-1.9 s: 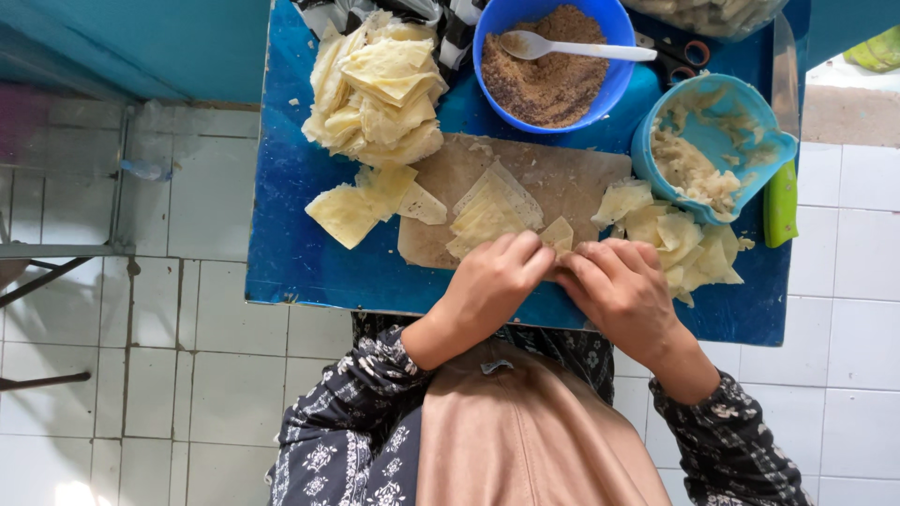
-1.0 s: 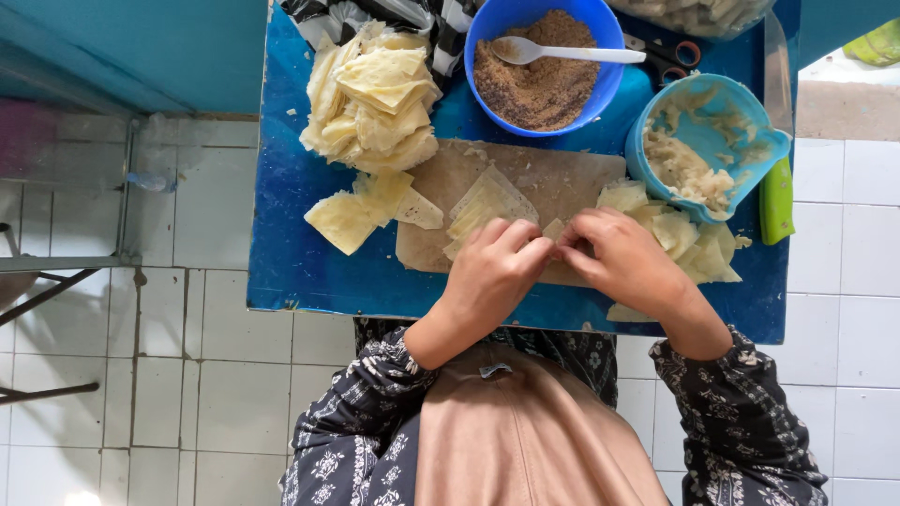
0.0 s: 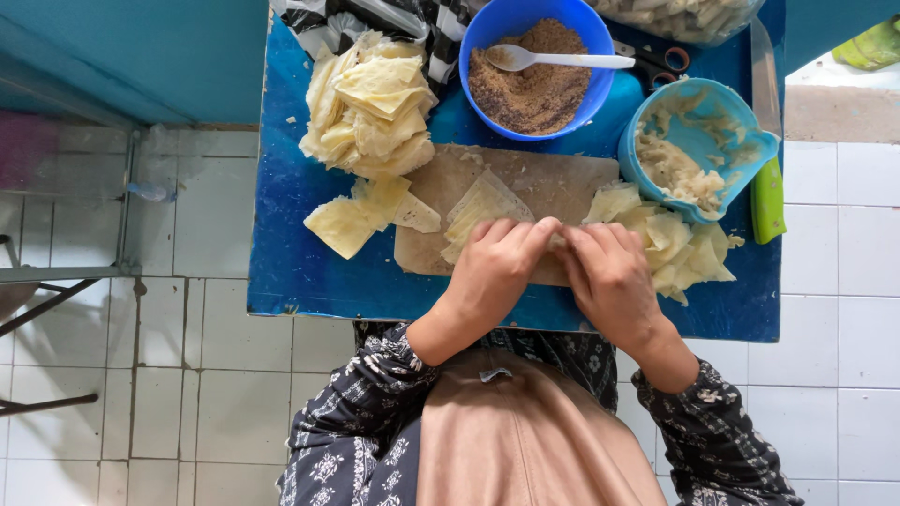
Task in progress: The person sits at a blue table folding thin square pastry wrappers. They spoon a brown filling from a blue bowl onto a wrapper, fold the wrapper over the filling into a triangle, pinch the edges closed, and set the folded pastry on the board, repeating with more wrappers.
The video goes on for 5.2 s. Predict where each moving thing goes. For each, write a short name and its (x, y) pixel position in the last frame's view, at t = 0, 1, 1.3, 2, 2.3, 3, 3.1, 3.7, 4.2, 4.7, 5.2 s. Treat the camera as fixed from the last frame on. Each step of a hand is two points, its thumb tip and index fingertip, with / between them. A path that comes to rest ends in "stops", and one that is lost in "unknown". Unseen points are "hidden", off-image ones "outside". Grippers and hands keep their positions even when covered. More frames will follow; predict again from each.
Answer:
white plastic spoon: (553, 59) (553, 59) (553, 59) (553, 59) (553, 59) (537, 76) (546, 70) (536, 48) (598, 74) (611, 276) (602, 283)
thin pale yellow pastry wrapper: (557, 242) (671, 7) hidden hidden hidden hidden hidden hidden hidden hidden hidden
thin pale yellow pastry wrapper: (482, 215) (482, 215) (482, 215) (532, 256) (543, 255) (543, 255) (543, 255) (551, 257) (543, 261) stops
left hand: (540, 252)/(553, 220) (441, 235)/(426, 195) (436, 239)/(437, 214) (444, 248)/(453, 225) (447, 255)/(455, 224) (515, 260)/(506, 256) (520, 264)/(512, 256) (526, 267)/(526, 261) (519, 266)/(517, 251) (518, 266)/(513, 249) (526, 268)/(522, 241)
right hand: (565, 256)/(563, 234) (695, 40)/(698, 34) outside (578, 284)/(564, 266) (606, 281)/(588, 241) (573, 89)/(605, 63) (575, 87)/(601, 71) (569, 23)/(553, 38) (671, 55)/(647, 60) (666, 286)/(642, 275) (648, 305)/(631, 293)

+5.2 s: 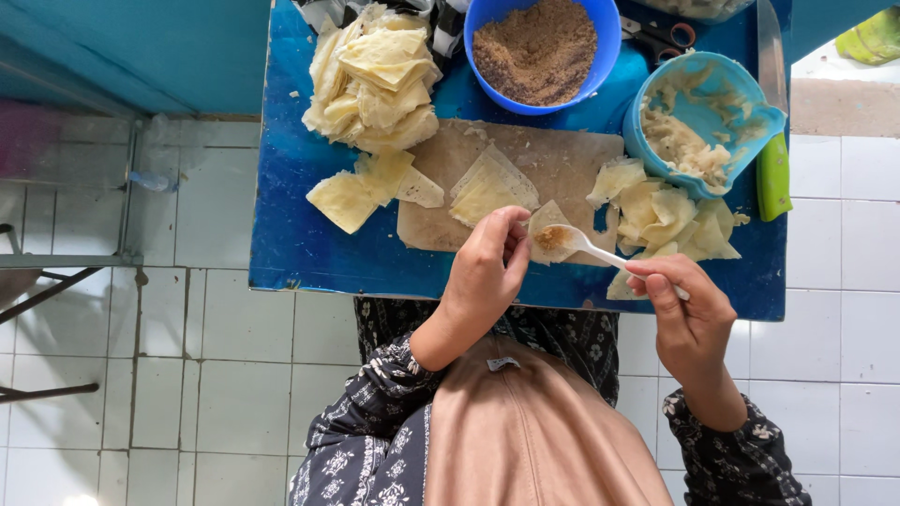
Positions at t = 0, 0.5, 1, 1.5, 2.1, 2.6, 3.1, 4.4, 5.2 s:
white plastic spoon: (605, 256) (623, 244) (569, 39) (566, 56) stops
thin pale yellow pastry wrapper: (550, 235) (550, 233) (554, 230) (547, 226) (547, 225) (548, 224) (548, 221) (550, 234) (555, 199)
left hand: (529, 241)/(525, 213) (532, 241)/(528, 208) (542, 241)/(537, 232) (540, 243)/(530, 233) (539, 242)/(549, 219) (531, 259)/(535, 239) (538, 240)/(534, 231) (540, 244)/(529, 233) (545, 242)/(566, 203)
right hand: (651, 274)/(634, 263) (685, 251)/(663, 245) (600, 13)/outside (562, 241)/(574, 241) (562, 254)/(557, 241) (561, 246)/(566, 235) (556, 241)/(563, 232) (546, 255)/(554, 236) (564, 243)/(568, 226)

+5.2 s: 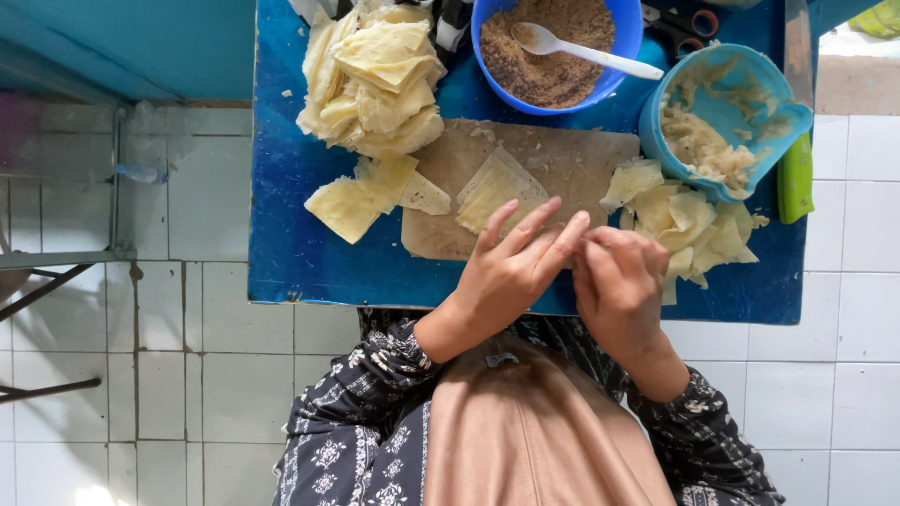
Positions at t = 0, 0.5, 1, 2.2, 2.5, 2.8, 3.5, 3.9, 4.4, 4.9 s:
white plastic spoon: (584, 53) (584, 53) (584, 53) (584, 53) (577, 52) (576, 26) (615, 28) (648, 71) (650, 69) (625, 54)
thin pale yellow pastry wrapper: (570, 211) (574, 187) hidden hidden hidden hidden hidden hidden hidden hidden
thin pale yellow pastry wrapper: (499, 188) (499, 188) (499, 188) (553, 230) (562, 231) (563, 231) (566, 231) (556, 235) (559, 238) (552, 240)
left hand: (558, 253)/(581, 215) (481, 206)/(485, 152) (458, 193)/(453, 174) (532, 241)/(516, 227) (534, 239)/(524, 233) (526, 237)/(521, 231) (530, 240)/(530, 234) (528, 238)/(523, 243) (534, 252)/(533, 235) (528, 251)/(527, 230)
right hand: (577, 253)/(582, 237) (581, 196)/(584, 183) outside (632, 228)/(624, 187) (636, 58)/(662, 25) (616, 11)/(611, 11) (687, 5)/(659, 15) (731, 56)/(699, 69) (720, 53)/(692, 63) (716, 34)/(688, 43)

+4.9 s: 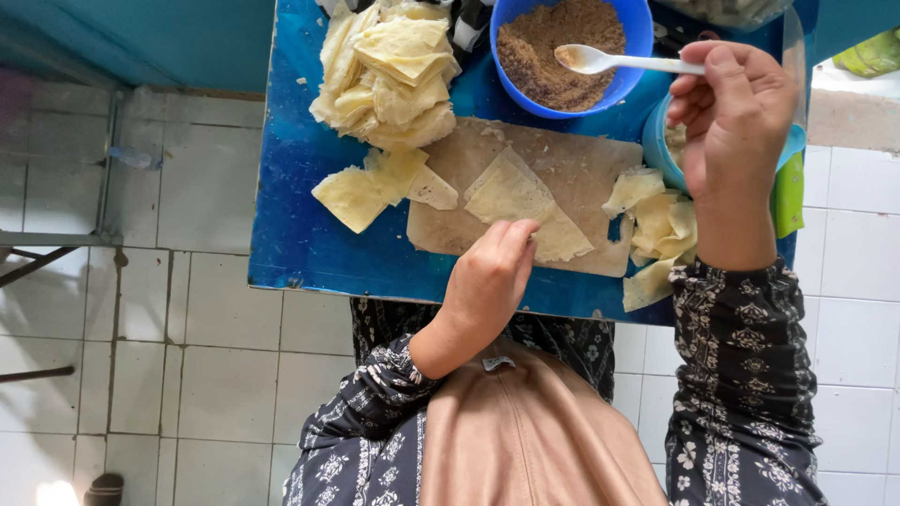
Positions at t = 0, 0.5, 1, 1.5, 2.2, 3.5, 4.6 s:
white plastic spoon: (637, 62) (620, 57) (649, 177) (588, 268) (575, 61) stops
right hand: (725, 48)/(697, 55) (687, 40)/(664, 47) (748, 182)/(719, 189) (622, 319)/(617, 304) (624, 94)/(641, 47) (579, 265)/(568, 243) (567, 247)/(571, 238)

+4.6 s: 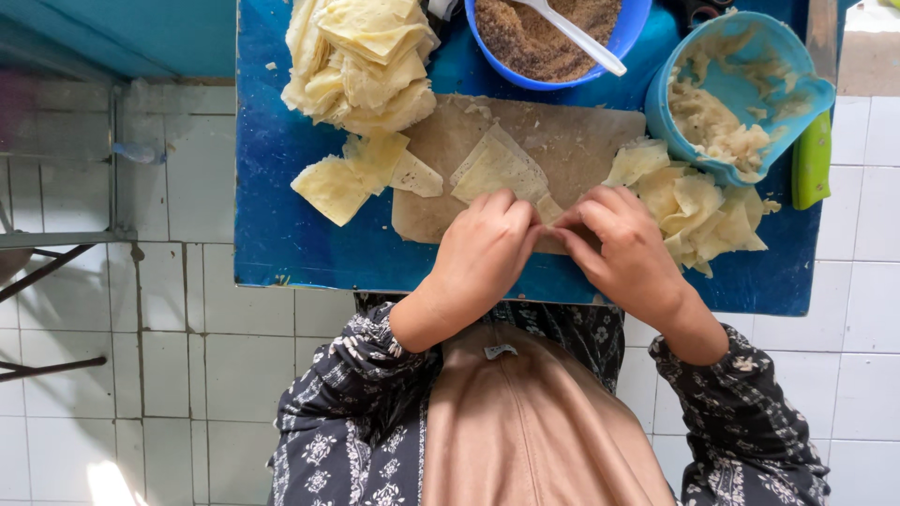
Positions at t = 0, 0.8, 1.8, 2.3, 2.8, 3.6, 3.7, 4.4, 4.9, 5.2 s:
white plastic spoon: (568, 28) (568, 28) (568, 28) (568, 28) (568, 28) (568, 28) (568, 28) (568, 28) (559, 24) (554, 11)
thin pale yellow pastry wrapper: (550, 219) (546, 229) (550, 219) (585, 146) hidden hidden hidden hidden hidden hidden
thin pale yellow pastry wrapper: (496, 169) (496, 169) (496, 169) (496, 169) (496, 169) (531, 213) (533, 209) (575, 207) (563, 220) (569, 220)
left hand: (542, 233)/(529, 230) (528, 252)/(540, 230) (534, 229)/(539, 207) (484, 187)/(481, 160) (466, 189)/(463, 164) (462, 151)/(453, 151) (469, 169)/(462, 167) (539, 245)/(548, 227) (531, 233)/(512, 220) (542, 230)/(531, 227)
right hand: (560, 234)/(564, 224) (553, 246)/(558, 232) (557, 228)/(559, 206) (602, 162)/(611, 148) outside (583, 262)/(563, 229) (600, 264)/(578, 216) (625, 223)/(603, 202) (600, 57)/(638, 33) (579, 28)/(586, 22)

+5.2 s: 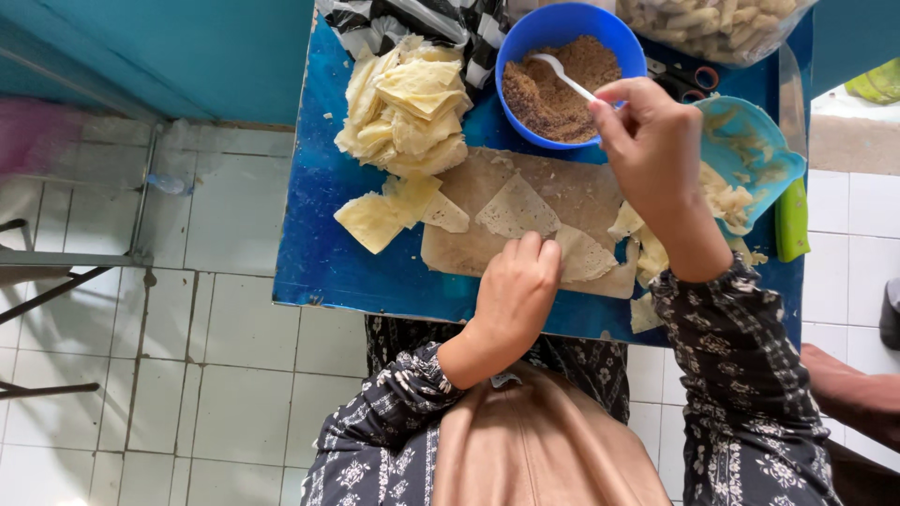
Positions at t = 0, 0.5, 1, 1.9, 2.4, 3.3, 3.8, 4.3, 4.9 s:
white plastic spoon: (574, 86) (570, 61) (605, 59) (592, 293) (566, 87) (573, 103) stops
thin pale yellow pastry wrapper: (582, 256) (574, 258) (563, 264) (567, 261) (572, 267) (556, 257) (552, 255) (556, 252) (557, 260)
left hand: (558, 265)/(548, 261) (550, 269)/(546, 242) (535, 270)/(536, 243) (543, 273)/(539, 235) (556, 277)/(556, 251) (551, 276)/(546, 253) (538, 293)/(547, 268) (553, 268)/(546, 259) (550, 278)/(541, 272)
right hand: (594, 100)/(600, 96) (585, 51)/(584, 56) (663, 27)/(640, 51) (626, 331)/(634, 316) (591, 125)/(605, 82) (569, 269)/(575, 253) (580, 294)/(567, 272) (566, 263)/(574, 255) (562, 280)/(571, 269)

